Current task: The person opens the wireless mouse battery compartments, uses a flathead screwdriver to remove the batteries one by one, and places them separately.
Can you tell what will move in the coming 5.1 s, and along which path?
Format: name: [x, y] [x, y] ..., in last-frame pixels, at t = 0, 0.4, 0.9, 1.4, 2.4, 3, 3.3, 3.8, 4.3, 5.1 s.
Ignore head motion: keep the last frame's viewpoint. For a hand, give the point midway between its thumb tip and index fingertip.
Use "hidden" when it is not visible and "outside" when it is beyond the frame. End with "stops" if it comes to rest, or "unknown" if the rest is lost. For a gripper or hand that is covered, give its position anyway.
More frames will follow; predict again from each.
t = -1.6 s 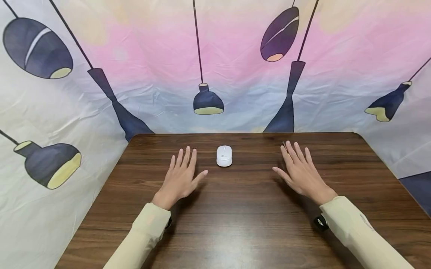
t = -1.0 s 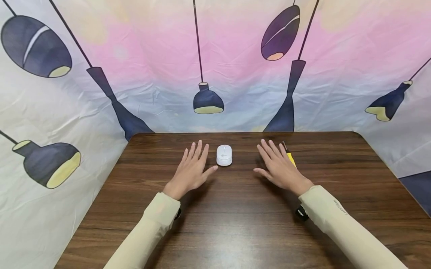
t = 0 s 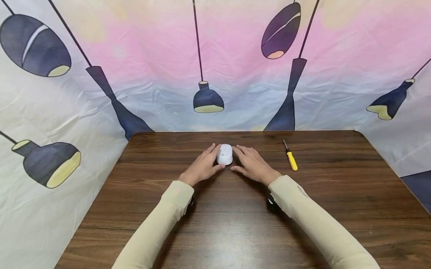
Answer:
white wireless mouse: [225, 155] [225, 155] [225, 154] [227, 155] [232, 157] [234, 156] [235, 154] [235, 157] [236, 161] [235, 164]
left hand: [217, 155] [217, 156] [218, 157] [220, 157] [225, 157] [225, 157] [226, 155] [228, 154] stops
right hand: [227, 158] [223, 158] [223, 157] [224, 158] [229, 156] [232, 155] [233, 155] [233, 152] [233, 150] [231, 154]

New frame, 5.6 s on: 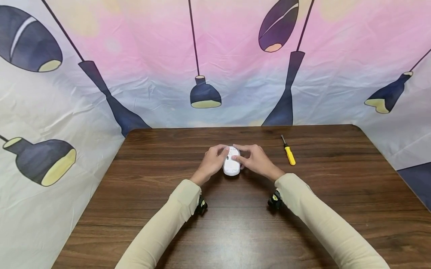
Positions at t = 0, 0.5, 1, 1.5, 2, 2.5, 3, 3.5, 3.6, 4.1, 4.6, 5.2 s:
white battery cover: hidden hidden hidden hidden [232, 150] [233, 151] [233, 150] [234, 146] [234, 145] [238, 141] [240, 146] [241, 147]
left hand: [224, 147] [223, 148] [225, 148] [225, 148] [226, 155] [226, 156] [225, 158] [224, 158] [225, 159] [225, 163] stops
right hand: [227, 152] [225, 153] [226, 153] [226, 152] [228, 152] [228, 151] [229, 153] [230, 148] [231, 147] [234, 143] [237, 147] [238, 146]

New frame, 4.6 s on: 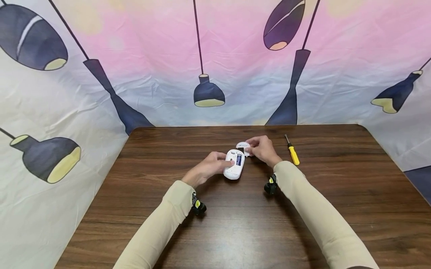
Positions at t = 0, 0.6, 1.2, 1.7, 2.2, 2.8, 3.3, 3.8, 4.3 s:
yellow-handled screwdriver: [292, 149] [292, 149] [292, 149] [292, 149] [292, 149] [292, 149] [292, 150] [292, 149] [287, 142]
right hand: [240, 146] [242, 145] [243, 145] [251, 138] [271, 137] [287, 149] [287, 158] [289, 157] [289, 146]

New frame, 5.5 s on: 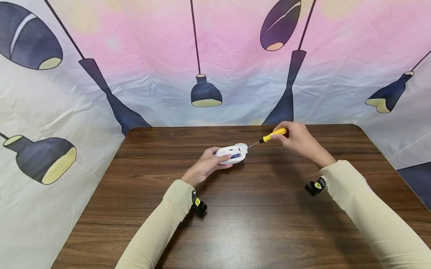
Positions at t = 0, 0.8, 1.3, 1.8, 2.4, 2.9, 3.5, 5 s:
yellow-handled screwdriver: [267, 138] [257, 143] [255, 145] [255, 145] [262, 148] [264, 151] [266, 154] [265, 160]
right hand: [268, 136] [256, 140] [253, 142] [254, 143] [263, 146] [269, 148] [271, 152] [267, 161]

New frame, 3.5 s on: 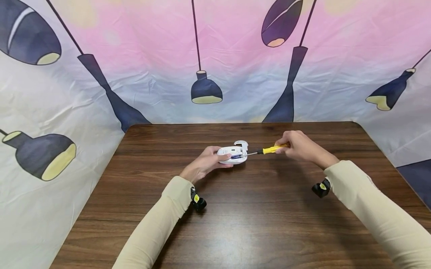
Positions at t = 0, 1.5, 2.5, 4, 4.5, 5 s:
yellow-handled screwdriver: [267, 151] [266, 158] [265, 159] [275, 142] [283, 140] [286, 147]
right hand: [271, 149] [268, 159] [265, 161] [277, 148] [283, 151] [285, 158]

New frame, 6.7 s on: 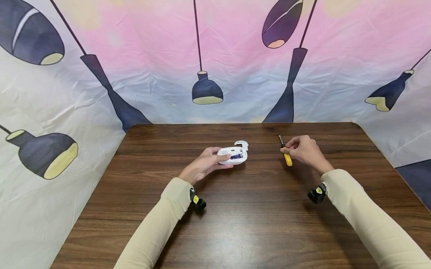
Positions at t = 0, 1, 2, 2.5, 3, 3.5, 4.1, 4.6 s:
blue battery: [236, 156] [239, 156] [238, 157] [236, 157] [237, 157] [238, 157] [250, 148] [259, 147]
right hand: [279, 151] [242, 154] [238, 156] [235, 157] [236, 156] [239, 154] [250, 146] [259, 146]

